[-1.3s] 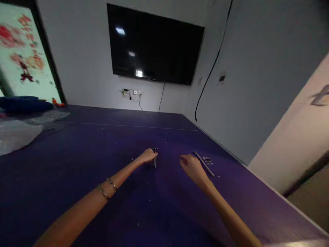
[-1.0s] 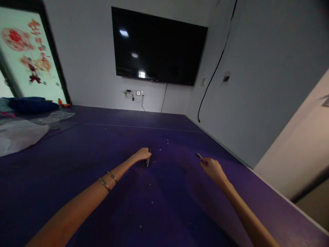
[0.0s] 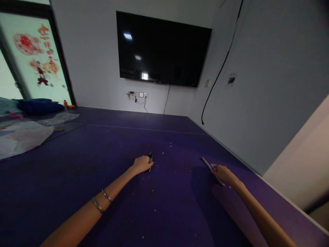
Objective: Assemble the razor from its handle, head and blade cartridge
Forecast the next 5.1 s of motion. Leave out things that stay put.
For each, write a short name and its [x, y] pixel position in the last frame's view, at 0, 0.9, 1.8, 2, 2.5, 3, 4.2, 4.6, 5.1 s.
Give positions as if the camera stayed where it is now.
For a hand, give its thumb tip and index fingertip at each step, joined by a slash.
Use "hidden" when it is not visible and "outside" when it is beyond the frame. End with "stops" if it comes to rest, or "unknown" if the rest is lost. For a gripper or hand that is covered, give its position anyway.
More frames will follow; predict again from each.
white toothbrush: [212, 171] [163, 165] stops
clear pack of blade cartridges: [214, 165] [214, 165] [214, 165] [214, 165] [214, 165] [217, 167] [169, 160] stops
left hand: [154, 162]/[149, 166] [153, 163]/[149, 167] [151, 160]/[149, 165] [151, 158]/[148, 166] [149, 157]/[145, 164] stops
right hand: [212, 171]/[215, 175] [162, 164]/[164, 165] [169, 165]/[169, 165] [190, 167]/[186, 162] [224, 172]/[215, 161] [221, 173]/[211, 163] [170, 165]/[166, 154] stops

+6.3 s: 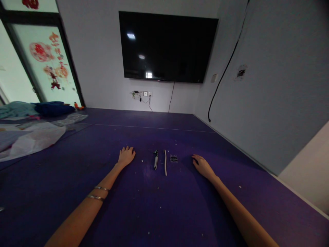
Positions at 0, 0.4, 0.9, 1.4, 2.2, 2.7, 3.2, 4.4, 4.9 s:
black and silver razor handle: [156, 161] [156, 161] [156, 161] [157, 162] [150, 152] [146, 153] [146, 154] [155, 151] [157, 149]
small black razor head: [155, 152] [155, 152] [155, 152] [154, 149] [151, 145] [149, 147] [149, 149] hidden hidden
left hand: [134, 151]/[133, 149] [134, 151]/[133, 149] [144, 151]/[143, 152] [160, 156]/[157, 157] [152, 146]/[152, 150] [148, 145]/[150, 152] [150, 145]/[148, 152] [158, 145]/[161, 149] [159, 146]/[163, 147]
right hand: [194, 161]/[190, 157] [194, 160]/[191, 157] [194, 160]/[191, 157] [194, 160]/[191, 157] [194, 161]/[191, 157] [194, 161]/[191, 157] [194, 161]/[191, 157] [194, 161]/[191, 157] [180, 159]/[181, 163]

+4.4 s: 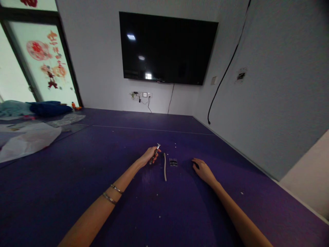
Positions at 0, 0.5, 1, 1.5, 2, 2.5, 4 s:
black and silver razor handle: [155, 154] [156, 153] [158, 153] [159, 153] [162, 151] stops
white toothbrush: [165, 167] [165, 167] [165, 166] [179, 147] [186, 145] [184, 146] [180, 148]
left hand: [157, 148]/[160, 152] [159, 149]/[163, 150] [160, 148]/[164, 151] [162, 149]/[164, 149] [166, 154]/[163, 152] [168, 156]/[165, 154] [168, 156]/[164, 153]
right hand: [194, 165]/[191, 161] [179, 163]/[181, 167] [164, 167]/[167, 169] [183, 149]/[181, 155] [190, 147]/[188, 147] [187, 147]/[187, 147] [185, 149]/[183, 149]

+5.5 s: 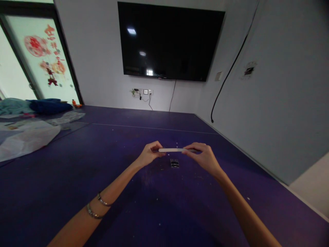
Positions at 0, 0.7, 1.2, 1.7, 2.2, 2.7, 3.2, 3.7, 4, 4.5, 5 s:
black and silver razor handle: [157, 151] [158, 151] [163, 153] [161, 153] [164, 154] [163, 154] [164, 153] [163, 154] [164, 155] stops
white toothbrush: [179, 150] [179, 151] [184, 149] [183, 153] [186, 150] [185, 154] [187, 151] [186, 154] [186, 152] [188, 150] [184, 152]
left hand: [166, 156]/[162, 152] [167, 157]/[163, 154] [168, 158]/[163, 154] [169, 158]/[165, 155] [170, 160]/[165, 156] [170, 160]/[166, 156] [170, 159]/[165, 156] [170, 160]/[165, 156] [171, 161]/[166, 157] stops
right hand: [184, 151]/[184, 151] [184, 152]/[184, 151] [187, 150]/[186, 150] [188, 153]/[186, 153] [189, 152]/[188, 152] [189, 155]/[188, 155] [190, 154]/[189, 154] [189, 155]/[189, 155] [190, 154]/[190, 154] [191, 152]/[191, 153] [189, 153]/[188, 155]

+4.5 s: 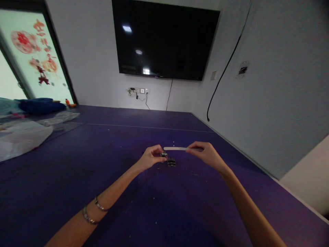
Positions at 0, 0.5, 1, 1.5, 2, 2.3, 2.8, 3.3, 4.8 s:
black and silver razor handle: [162, 154] [162, 155] [160, 156] [154, 147] [158, 148] [159, 149] [160, 150] stops
white toothbrush: [184, 149] [181, 151] [188, 138] [180, 139] [174, 158] [169, 162] [169, 168] [171, 163] [171, 166]
left hand: [168, 160]/[162, 157] [168, 161]/[163, 157] [165, 153]/[159, 152] [160, 147]/[160, 147] [158, 147]/[162, 151] [160, 150]/[160, 154] [162, 152]/[161, 157] stops
right hand: [187, 150]/[187, 152] [185, 152]/[184, 153] [191, 144]/[189, 144] [182, 145]/[179, 141] [176, 160]/[172, 161] [170, 167]/[165, 169] [170, 169]/[166, 174] [170, 169]/[167, 173] [171, 173]/[168, 178]

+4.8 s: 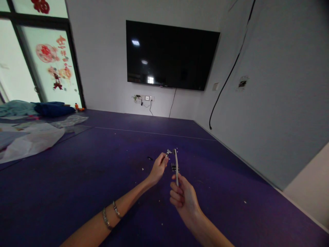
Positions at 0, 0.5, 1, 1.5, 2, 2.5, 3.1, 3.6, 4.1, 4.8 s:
white toothbrush: [177, 169] [175, 172] [172, 176] [175, 170] [176, 171] [174, 176] [176, 170] [196, 146] [195, 145] [188, 162]
left hand: [168, 156]/[167, 162] [168, 157]/[167, 163] [167, 156]/[166, 162] [166, 156]/[165, 161] [168, 157]/[166, 162] [167, 156]/[167, 161] [168, 156]/[167, 161] [168, 156]/[172, 155] [171, 160]/[174, 158] [172, 162]/[173, 166]
right hand: [177, 176]/[174, 181] [176, 177]/[173, 182] [175, 179]/[171, 185] [175, 176]/[172, 182] [177, 176]/[174, 181] [176, 178]/[172, 184] [177, 175]/[173, 181] [196, 149]/[193, 151] [197, 150]/[195, 149] [189, 161]/[190, 166]

